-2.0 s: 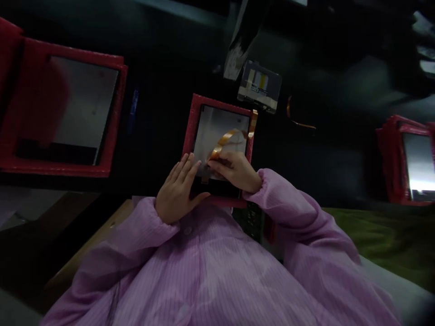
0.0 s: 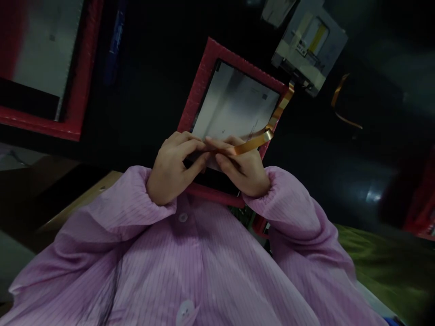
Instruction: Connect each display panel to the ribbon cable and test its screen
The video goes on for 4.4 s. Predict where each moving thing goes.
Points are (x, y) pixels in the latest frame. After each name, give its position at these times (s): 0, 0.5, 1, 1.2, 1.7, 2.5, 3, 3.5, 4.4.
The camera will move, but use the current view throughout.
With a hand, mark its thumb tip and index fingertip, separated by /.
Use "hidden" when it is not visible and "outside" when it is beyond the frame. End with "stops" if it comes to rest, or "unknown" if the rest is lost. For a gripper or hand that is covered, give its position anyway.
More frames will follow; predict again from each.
display panel: (235, 122) (231, 122) (230, 119) (229, 118) (229, 117) (231, 115) stops
long gold ribbon cable: (267, 134) (255, 140) (241, 131) (247, 138) (238, 139) (236, 134) (234, 133) stops
left hand: (209, 152)/(210, 152) (194, 177)/(198, 161) (199, 179)/(201, 162) (201, 180)/(202, 159) (201, 181)/(201, 158) (204, 180)/(201, 157) (204, 180)/(202, 157) (202, 179)/(205, 157) (203, 179)/(202, 160)
right hand: (219, 156)/(201, 150) (214, 164)/(214, 166) (211, 161)/(203, 161) (211, 159)/(208, 161) (206, 164)/(201, 166) (207, 164)/(205, 164) (207, 164)/(203, 162) (206, 165)/(205, 165) (205, 165)/(209, 171)

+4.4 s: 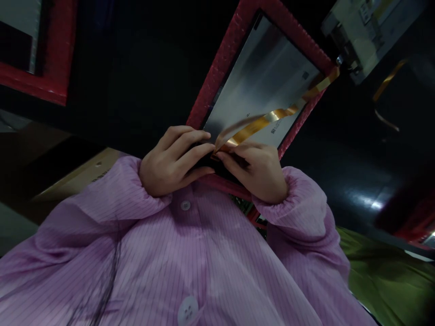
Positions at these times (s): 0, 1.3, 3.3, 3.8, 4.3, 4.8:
display panel: (262, 91) (259, 93) (272, 146) hidden (273, 129) (280, 144)
long gold ribbon cable: (276, 115) (278, 117) (334, 123) stops
left hand: (213, 169)/(216, 147) (209, 173)/(219, 162) unknown
right hand: (218, 153)/(221, 161) (217, 153)/(225, 163) (195, 207)/(274, 168) outside (364, 11)/outside outside

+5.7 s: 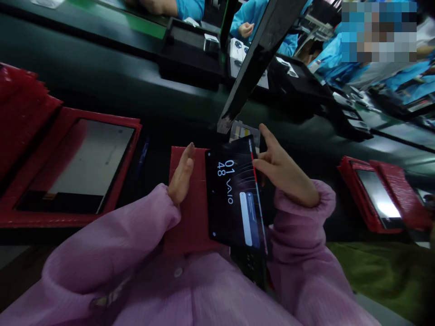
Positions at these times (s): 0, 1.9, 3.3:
display panel: (235, 195) (202, 170) hidden
left hand: (189, 159)/(193, 143) (172, 148)/(203, 152) unknown

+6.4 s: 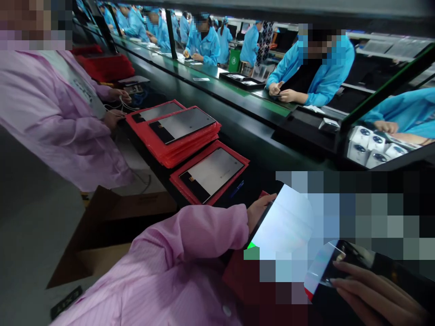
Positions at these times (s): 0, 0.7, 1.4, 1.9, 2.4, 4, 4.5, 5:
display panel: (289, 237) (290, 237) (292, 237) (288, 230) (295, 235) (290, 226) (292, 221) (297, 223)
clear protective film: hidden (331, 253) (315, 236) (316, 225) (327, 240) (333, 268) (338, 269) (341, 269)

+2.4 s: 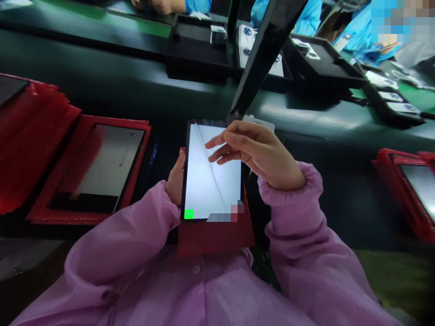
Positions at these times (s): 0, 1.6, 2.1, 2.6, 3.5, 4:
display panel: (214, 172) (210, 166) (211, 159) (211, 161) (206, 162) (209, 166)
clear protective film: (216, 172) (238, 186) (244, 180) (250, 176) hidden hidden
left hand: (184, 147)/(220, 146) (174, 148)/(208, 149) (173, 146)/(199, 147) (175, 146)/(207, 150) (170, 145)/(197, 144) (171, 147)/(208, 149)
right hand: (223, 132)/(221, 145) (269, 152)/(267, 157) unknown

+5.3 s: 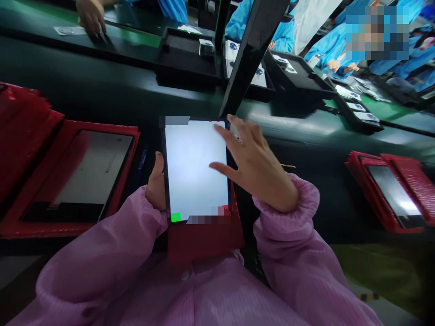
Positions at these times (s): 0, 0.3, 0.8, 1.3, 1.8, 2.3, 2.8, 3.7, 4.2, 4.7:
display panel: (197, 170) (192, 168) (195, 167) (219, 173) (208, 201) (203, 206) (208, 203) (202, 201) hidden hidden
left hand: (158, 150)/(192, 149) (150, 155)/(177, 149) (152, 155)/(181, 153) (160, 152)/(191, 150) (181, 199)/(187, 155) (187, 207)/(205, 169) (192, 207)/(209, 167) (194, 212)/(207, 171) unknown
right hand: (214, 163)/(215, 128) (222, 151)/(227, 119) (220, 152)/(220, 109) (234, 161)/(218, 127) (202, 186)/(192, 142) (240, 133)/(230, 127) (238, 141)/(230, 137) (268, 137)/(267, 132) (212, 256)/(206, 243) (207, 243)/(208, 240)

